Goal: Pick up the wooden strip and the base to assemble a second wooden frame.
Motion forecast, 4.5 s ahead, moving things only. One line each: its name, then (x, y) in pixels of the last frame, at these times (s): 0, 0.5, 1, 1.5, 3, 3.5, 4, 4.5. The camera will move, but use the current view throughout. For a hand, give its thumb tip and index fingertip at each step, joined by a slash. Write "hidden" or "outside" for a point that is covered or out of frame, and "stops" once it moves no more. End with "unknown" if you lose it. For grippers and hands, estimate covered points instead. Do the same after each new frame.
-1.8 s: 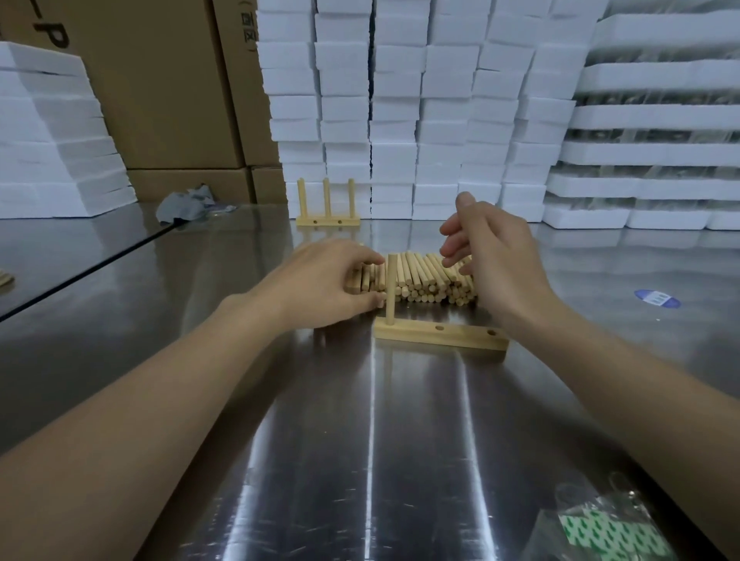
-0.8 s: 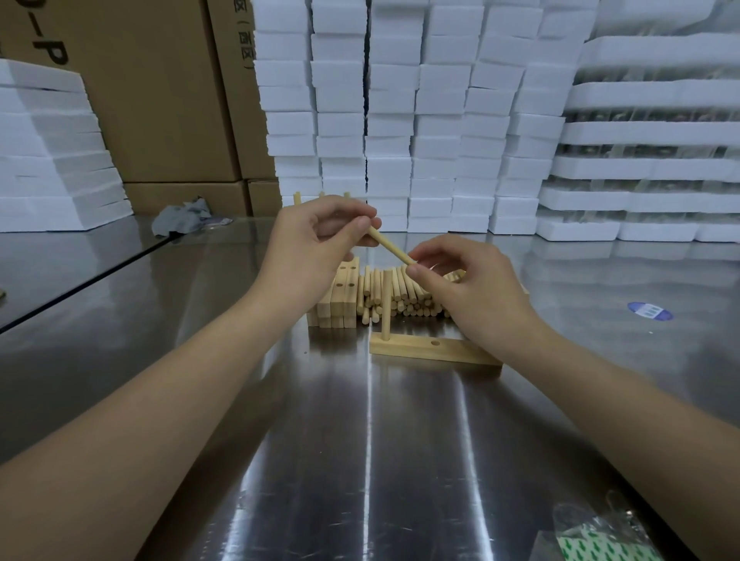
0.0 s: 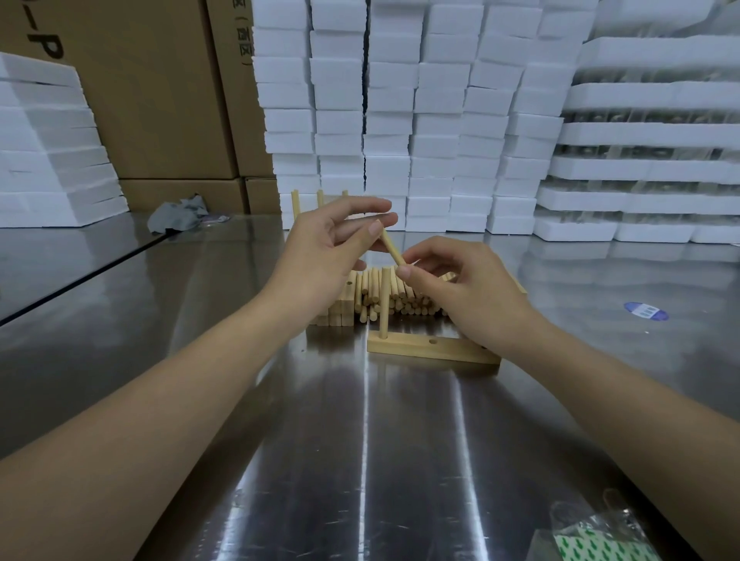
wooden base with upright peg: (434, 347) (434, 346) (408, 333) stops
thin wooden dowel: (392, 248) (415, 246) (413, 288) (410, 294) stops
left hand: (372, 224)/(382, 208) (392, 308)/(398, 291) (368, 298)/(370, 292) (368, 297)/(369, 294) (382, 291)/(428, 256) (389, 295)/(427, 239) (383, 292)/(398, 241) (381, 294)/(388, 235)
right hand: (399, 268)/(400, 266) (415, 260)/(413, 263) (410, 300)/(410, 303) (409, 301)/(408, 309) (386, 297)/(416, 304) (377, 297)/(422, 303) (457, 220)/(450, 247) (452, 249)/(452, 263)

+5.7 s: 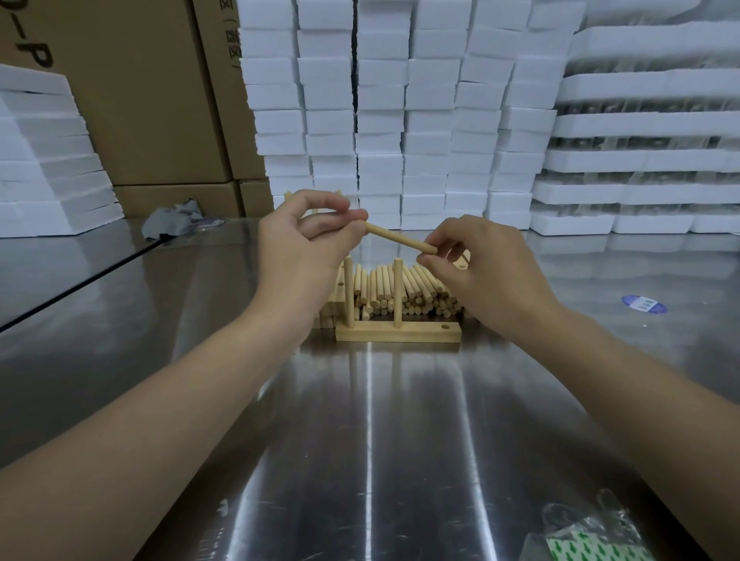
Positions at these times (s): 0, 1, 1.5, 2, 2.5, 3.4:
wooden base with upright peg: (398, 332) (373, 335) (361, 332) stops
thin wooden dowel: (398, 291) (372, 296) (360, 293) stops
thin wooden dowel: (399, 237) (408, 249) (405, 268) (416, 288) stops
left hand: (361, 228)/(347, 208) (382, 295)/(370, 292) (365, 293)/(360, 290) (367, 293)/(363, 289) (368, 295)/(363, 290) (375, 280)/(420, 248)
right hand: (418, 251)/(422, 251) (412, 257)/(408, 269) (408, 275)/(422, 266) (399, 285)/(416, 298) (393, 286)/(418, 306) (397, 291)/(405, 298)

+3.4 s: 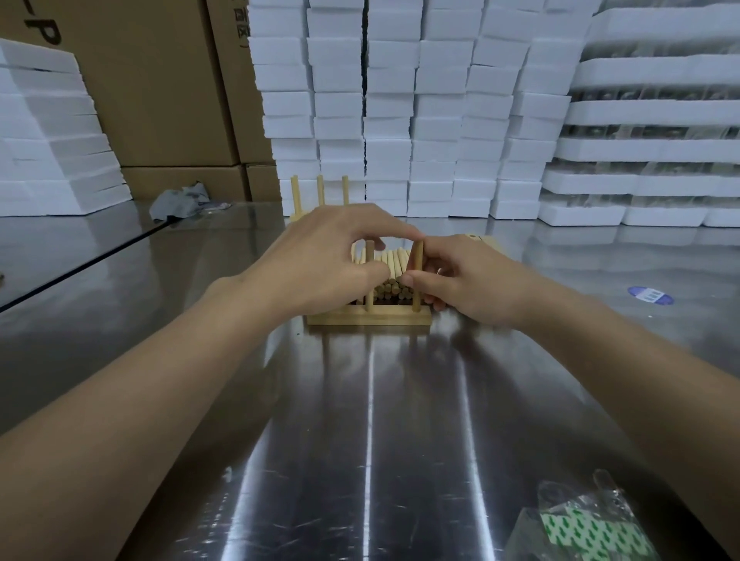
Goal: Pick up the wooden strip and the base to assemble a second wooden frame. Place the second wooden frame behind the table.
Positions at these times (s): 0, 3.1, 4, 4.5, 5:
wooden base with upright peg: (369, 316) (361, 335) (372, 241) (338, 221) (322, 222)
thin wooden dowel: (370, 275) (364, 294) (379, 198) (339, 193) (321, 197)
thin wooden dowel: (417, 274) hidden (433, 196) (366, 195) (348, 199)
left hand: (381, 261)/(426, 231) (423, 42)/(427, 119) (245, 248)/(265, 269) (237, 234)/(256, 258) (242, 234)/(258, 257)
right hand: (402, 275)/(409, 282) (379, 276)/(389, 279) (426, 240)/(420, 235) (369, 220)/(370, 221) (353, 224)/(355, 220)

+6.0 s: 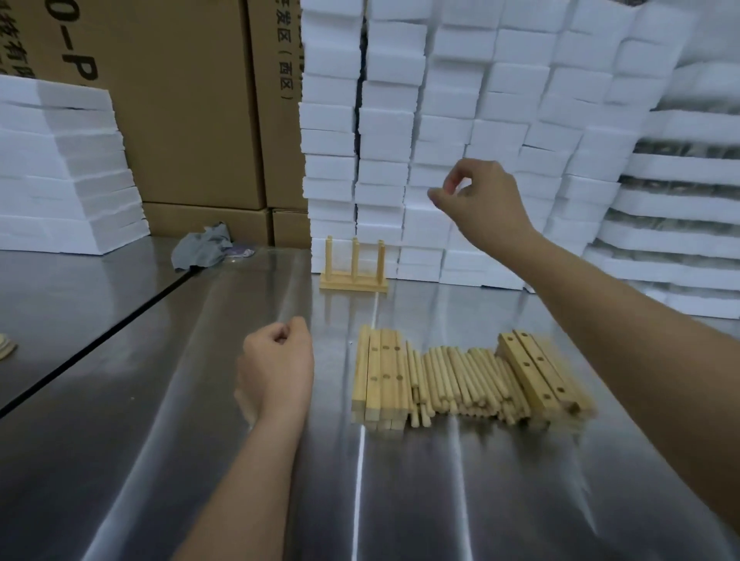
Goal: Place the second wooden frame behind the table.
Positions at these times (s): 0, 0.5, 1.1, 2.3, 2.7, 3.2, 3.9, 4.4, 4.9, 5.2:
wooden base strip with holes: (361, 369) (361, 369) (361, 369) (357, 369) (354, 319) (491, 421) (505, 461) (500, 479) stops
left hand: (289, 326)/(295, 348) (330, 338)/(322, 368) (343, 343)/(336, 367) (362, 339)/(342, 379) (339, 294)/(341, 327) (501, 381)/(486, 427) (503, 450)/(496, 432) (452, 402)/(439, 383) (455, 396)/(447, 392) (451, 408)/(448, 395)
right hand: (433, 190)/(447, 197) (602, 378)/(610, 406) (551, 437)/(544, 369) (555, 412)/(533, 370) (556, 396)/(543, 360) (527, 409)/(523, 356) (514, 459)/(505, 433) (512, 476)/(504, 450) stops

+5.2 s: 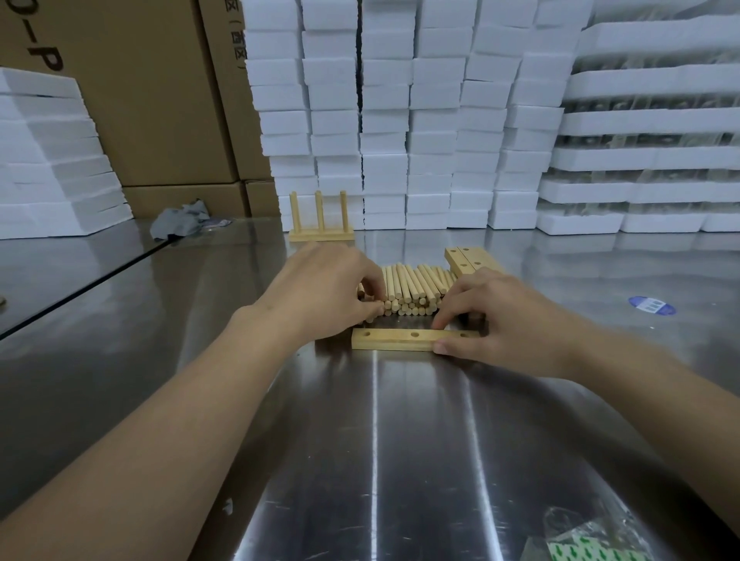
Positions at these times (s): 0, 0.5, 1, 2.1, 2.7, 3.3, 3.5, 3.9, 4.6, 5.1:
thin wooden dowel: hidden (373, 233) (414, 264) (428, 261) (430, 265) (433, 266) (431, 266) (427, 268) (383, 293) (378, 293)
left hand: (386, 300)/(385, 291) (354, 218)/(362, 201) (391, 216)/(391, 198) (430, 269)/(430, 212) (442, 277)/(430, 222) (443, 282)/(441, 256) (442, 276)/(442, 236) (433, 279)/(433, 230) (384, 305)/(387, 282) (375, 305)/(381, 284)
right hand: (432, 344)/(430, 327) (441, 299)/(427, 280) (424, 318)/(426, 298) (419, 313)/(431, 314) (419, 316)/(432, 320) (421, 318)/(434, 326) (420, 318)/(437, 327) (422, 319)/(435, 327) (440, 341)/(437, 331) (440, 342)/(437, 332)

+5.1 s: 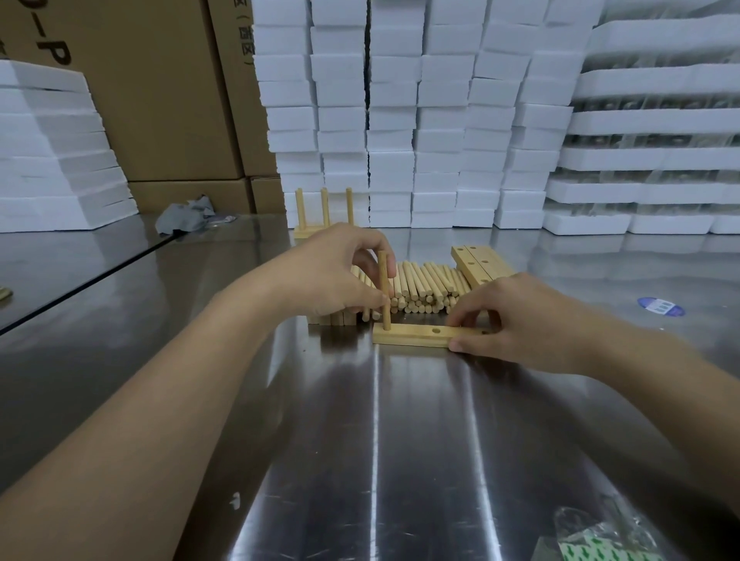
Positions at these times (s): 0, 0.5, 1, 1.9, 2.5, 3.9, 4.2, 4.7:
wooden base strip with holes: (435, 335) (443, 337) (472, 345) (470, 355) (464, 354) (463, 382) (413, 361) (426, 378)
thin wooden dowel: (385, 289) (397, 293) (429, 302) (445, 307) (435, 308) (437, 340) (448, 314) (472, 333)
left hand: (382, 301)/(389, 281) (397, 303)/(407, 285) (437, 314)/(440, 307) (450, 319)/(455, 321) (453, 327)/(445, 323) (374, 320)/(404, 329) (413, 312)/(427, 329) (410, 286)/(439, 297)
right hand: (447, 340)/(444, 330) (456, 339)/(454, 331) (462, 325)/(464, 314) (435, 269)/(451, 283) (419, 279)/(436, 288) (427, 286)/(415, 308) (448, 269)/(416, 290) (436, 280)/(478, 292)

